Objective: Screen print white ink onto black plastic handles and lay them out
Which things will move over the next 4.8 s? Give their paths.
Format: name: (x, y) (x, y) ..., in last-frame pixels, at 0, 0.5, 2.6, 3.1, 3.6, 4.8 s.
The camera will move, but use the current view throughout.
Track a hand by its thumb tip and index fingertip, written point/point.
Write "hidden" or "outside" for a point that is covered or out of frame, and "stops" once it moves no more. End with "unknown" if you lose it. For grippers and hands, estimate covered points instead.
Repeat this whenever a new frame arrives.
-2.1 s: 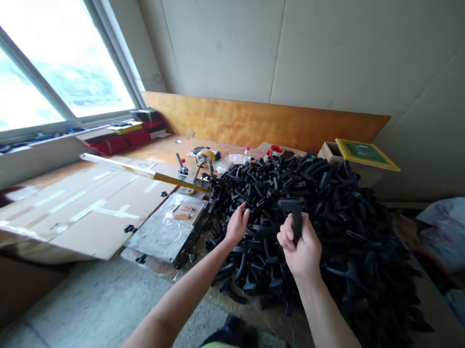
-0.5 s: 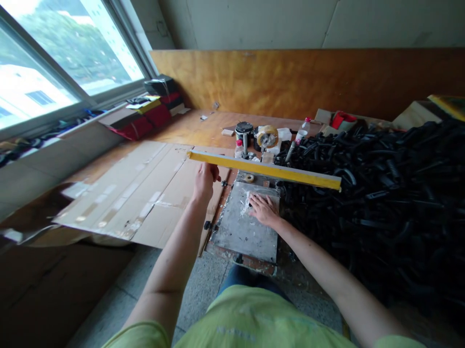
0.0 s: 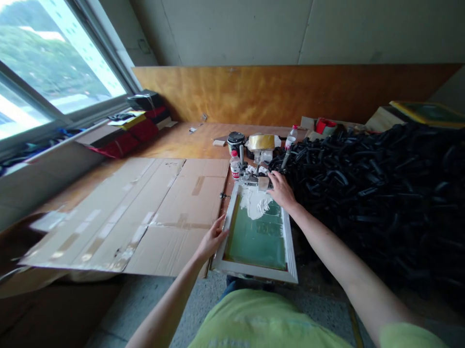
yellow-edged printing screen frame: (256, 228) (259, 229) (259, 182) (272, 181) (259, 231) (266, 205)
small wooden squeegee: (264, 183) (264, 200) (263, 174) stops
right hand: (271, 189)/(268, 176) (268, 199)/(266, 198) (299, 223)/(298, 221) (262, 217)/(255, 212) (268, 187)/(268, 175) (287, 181)/(285, 176)

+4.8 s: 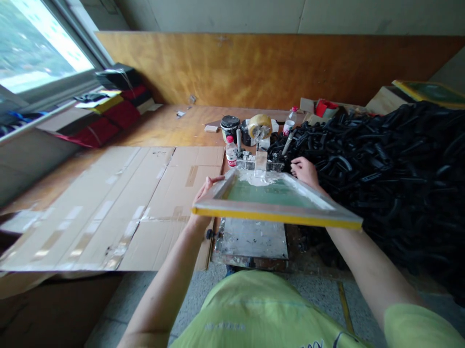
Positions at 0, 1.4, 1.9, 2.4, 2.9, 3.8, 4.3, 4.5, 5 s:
yellow-edged printing screen frame: (269, 196) (280, 183) stops
white wiping cloth: hidden hidden hidden hidden (215, 192) (246, 217) (246, 220) (259, 235) (248, 226)
right hand: (288, 169)/(286, 164) (288, 216)/(285, 213) unknown

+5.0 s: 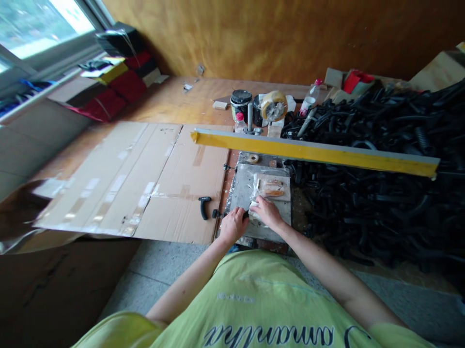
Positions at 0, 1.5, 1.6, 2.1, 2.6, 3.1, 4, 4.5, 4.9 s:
black plastic handle: (246, 215) (249, 214) (249, 214) (267, 216) hidden hidden hidden hidden hidden
yellow-edged printing screen frame: (311, 152) (311, 152) (311, 152) (311, 152) (311, 152) (311, 152) (293, 160) (267, 206) (287, 181)
right hand: (254, 209)/(256, 207) (322, 213)/(317, 210) (321, 215)/(316, 211) (337, 195)/(336, 198) (326, 198)/(333, 202) (329, 195)/(335, 199) (277, 194)/(270, 185) (285, 160)/(285, 144) unknown

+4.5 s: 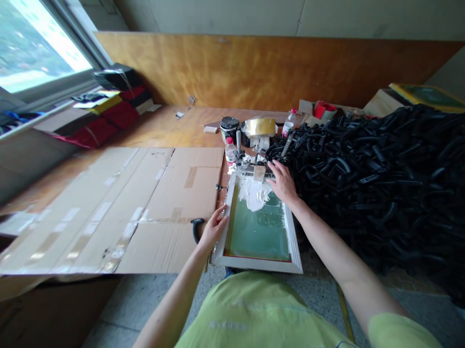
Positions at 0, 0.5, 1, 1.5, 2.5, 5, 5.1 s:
black plastic handle: (257, 203) (255, 203) (254, 203) hidden hidden hidden (189, 230)
yellow-edged printing screen frame: (259, 222) (268, 200) (276, 192) (261, 216) (256, 219) (278, 184) (264, 213)
small wooden squeegee: (259, 173) (259, 173) (259, 173) (259, 173) (256, 203) (266, 162) (266, 162)
left hand: (228, 216)/(226, 207) (212, 179)/(224, 181) (215, 173)/(223, 173) (217, 193)/(226, 196) (228, 216)/(227, 209) (212, 171)/(223, 172) (217, 196)/(225, 196)

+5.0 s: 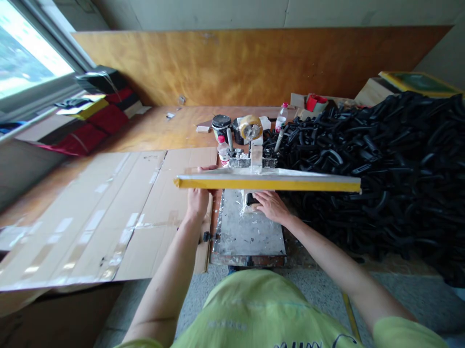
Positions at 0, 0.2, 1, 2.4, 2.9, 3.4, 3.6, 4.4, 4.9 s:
black plastic handle: (253, 199) hidden hidden hidden (174, 236) stops
yellow-edged printing screen frame: (267, 180) (257, 211) (254, 216) (262, 172) (262, 172) (257, 212) (255, 217) (255, 217) (265, 191)
small wooden squeegee: (256, 156) (256, 156) (249, 193) (258, 157) (258, 157) (258, 157) (258, 157) (251, 203) (257, 156)
left hand: (202, 171)/(215, 171) (210, 196)/(219, 196) (224, 214)/(223, 209) unknown
right hand: (260, 205)/(257, 199) (288, 182)/(282, 177) (259, 198)/(255, 201) (303, 200)/(305, 197) (269, 200)/(263, 198) (285, 184)/(286, 192) (271, 174)/(270, 160) (255, 202)/(252, 203) (287, 168)/(287, 166)

